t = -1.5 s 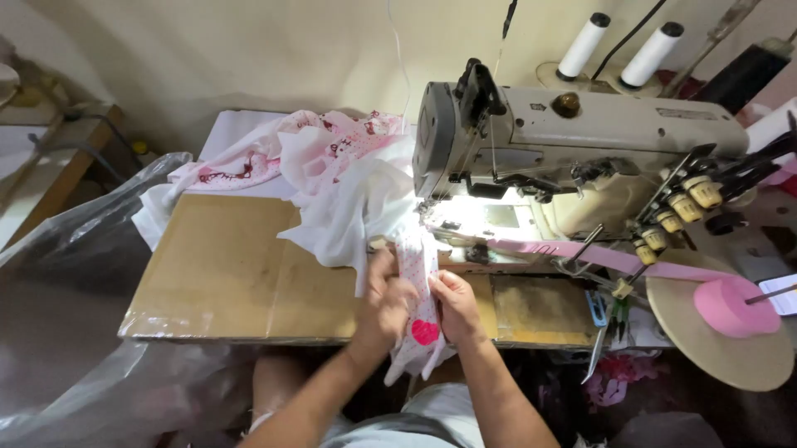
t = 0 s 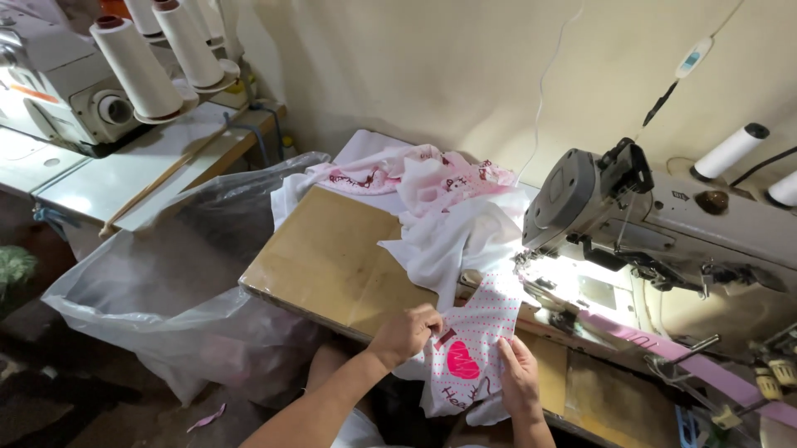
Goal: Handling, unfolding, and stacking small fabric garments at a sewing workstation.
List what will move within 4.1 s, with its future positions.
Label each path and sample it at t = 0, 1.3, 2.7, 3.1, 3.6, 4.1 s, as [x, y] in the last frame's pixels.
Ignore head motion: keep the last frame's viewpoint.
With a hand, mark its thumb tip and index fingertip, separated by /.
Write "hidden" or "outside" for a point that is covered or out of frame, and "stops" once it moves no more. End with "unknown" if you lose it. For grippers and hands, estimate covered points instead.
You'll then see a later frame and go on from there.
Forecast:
white and pink dotted Hello Kitty top: [471, 299] [475, 301] [463, 269] [470, 246] [464, 211] [468, 276]
left hand: [424, 330]/[436, 334] [449, 356]/[454, 359] [487, 249]/[476, 250] [501, 294]/[502, 276] [485, 226]/[496, 222] [490, 321]/[502, 301]
right hand: [501, 339]/[489, 338] [495, 349]/[488, 341] [512, 332]/[506, 337] [512, 329]/[525, 313] [514, 309]/[516, 292] [474, 342]/[460, 328]

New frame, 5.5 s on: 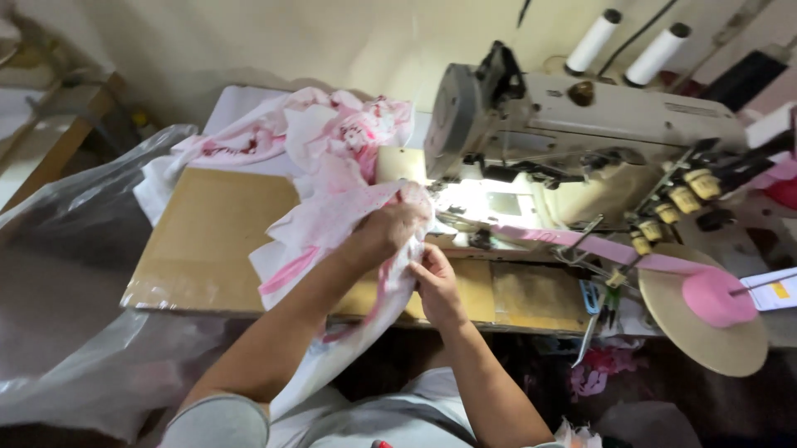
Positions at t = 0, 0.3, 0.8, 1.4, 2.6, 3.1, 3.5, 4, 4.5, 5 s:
white and pink dotted Hello Kitty top: [349, 236] [354, 227] [361, 232] [367, 218] [370, 230] [362, 207] [375, 205] [375, 205] [340, 209] [350, 203]
bunch of pink-trimmed tops: [261, 139] [261, 139] [261, 139] [261, 139] [261, 139] [261, 139] [266, 127] [197, 157] [34, 259] [98, 320]
left hand: [398, 225]/[392, 229] [418, 233]/[433, 225] [441, 256]/[432, 216] [412, 217]/[411, 198] [381, 271]/[398, 264] [391, 173]/[395, 157] [346, 130]/[329, 99] [171, 182]/[169, 181] [16, 234]/outside [232, 216]/[227, 225]
right hand: [411, 262]/[413, 248] [421, 254]/[437, 207] [463, 268]/[462, 273] [440, 279]/[436, 281] [443, 268]/[447, 250] [447, 253]/[437, 238] [441, 293]/[435, 303] [445, 276]/[425, 263] [316, 298]/[311, 273] [322, 298]/[316, 270]

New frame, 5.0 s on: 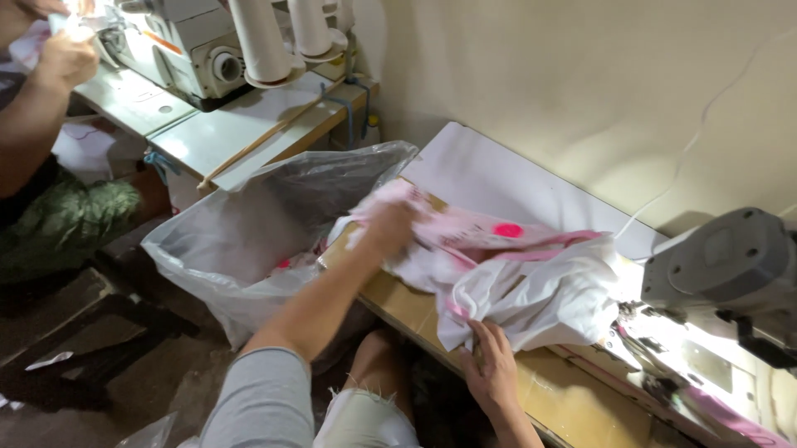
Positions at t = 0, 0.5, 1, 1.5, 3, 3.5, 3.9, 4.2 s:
white and pink dotted Hello Kitty top: [511, 268] [467, 247] [469, 239] [476, 235] stops
left hand: [407, 229]/[400, 235] [337, 228]/[322, 198] [392, 221]/[399, 195] [393, 241]/[387, 204] [393, 240]/[384, 213] stops
right hand: [463, 349]/[470, 321] [448, 253]/[467, 235] [441, 311]/[451, 280] [452, 301]/[457, 280] [455, 324]/[459, 304] [463, 342]/[469, 320] [463, 349]/[468, 330] [456, 346]/[462, 326]

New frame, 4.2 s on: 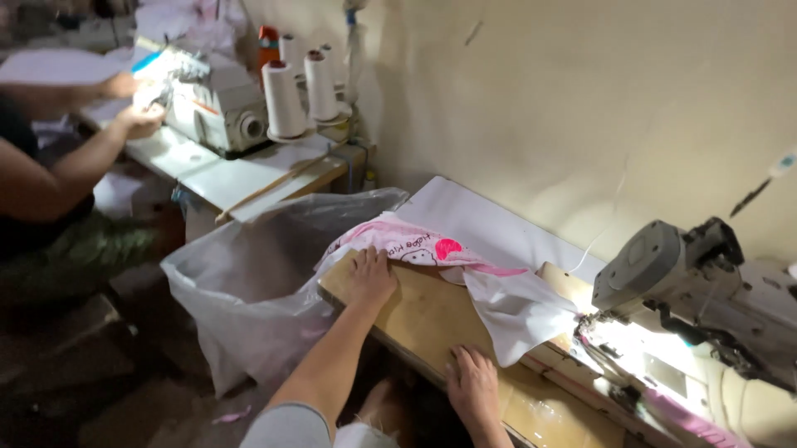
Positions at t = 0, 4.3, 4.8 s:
right hand: [448, 366]/[453, 347] outside outside

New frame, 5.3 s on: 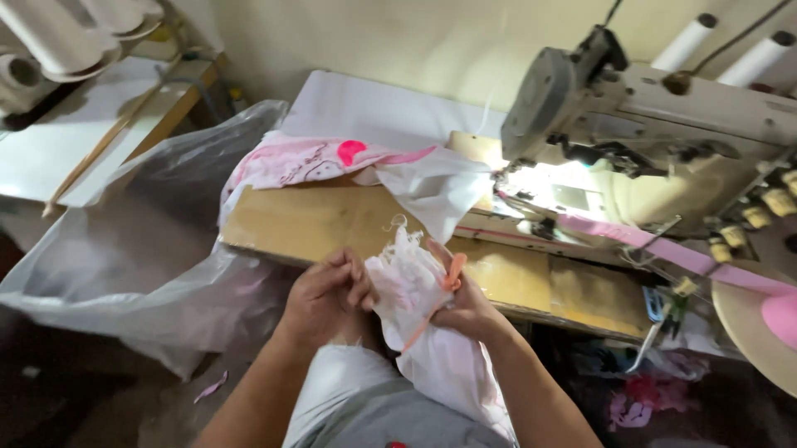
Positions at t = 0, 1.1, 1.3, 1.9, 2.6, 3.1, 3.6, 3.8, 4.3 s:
bundle of white and pink dotted garment pieces: [430, 330] [388, 255] [344, 220] [330, 203] [322, 187] [331, 190] [337, 194] [336, 189] [326, 198]
orange fabric tie: [448, 280] hidden hidden [264, 264] [484, 346] hidden hidden hidden hidden
left hand: [358, 271]/[362, 277] [266, 268]/[259, 268] [295, 271]/[289, 270] [262, 260]/[273, 245] [395, 267]/[408, 244] [346, 209]/[328, 188] [281, 179]/[277, 174] [300, 173]/[290, 149] [362, 165]/[352, 149]
right hand: [425, 320]/[431, 243] [418, 209]/[418, 187] [412, 167]/[402, 170] [394, 155]/[407, 141] [507, 352]/[502, 345] [543, 358]/[542, 348] [511, 346]/[505, 336] [502, 346]/[497, 337] [496, 351]/[490, 342]

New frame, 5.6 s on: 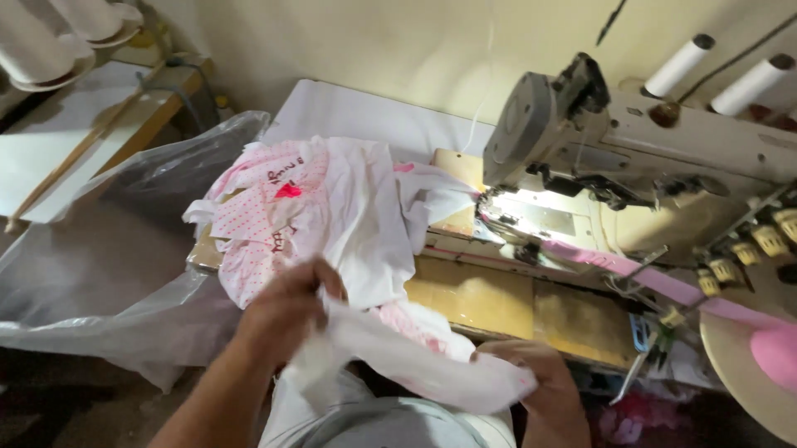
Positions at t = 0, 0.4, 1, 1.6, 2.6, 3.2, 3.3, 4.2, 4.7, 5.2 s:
white and pink dotted Hello Kitty top: [405, 348] [422, 275] [424, 273] [426, 263] [458, 241] [454, 252] [453, 248] [451, 161] [422, 203] [472, 303]
left hand: [325, 313]/[334, 295] [456, 192]/[466, 167] [469, 252]/[483, 227] [459, 241]/[463, 230] [438, 311]/[438, 310] [425, 310]/[442, 308] [422, 295]/[439, 289] [449, 184]/[460, 170] [399, 249]/[397, 250] [407, 289]/[406, 288]
right hand: [512, 381]/[498, 372] [462, 307]/[460, 285] [477, 312]/[469, 307] [499, 298]/[495, 304] [474, 281]/[469, 269] [479, 263]/[473, 262] [479, 267]/[470, 270] [486, 239]/[483, 223] [477, 273]/[465, 259] [564, 316]/[559, 309]

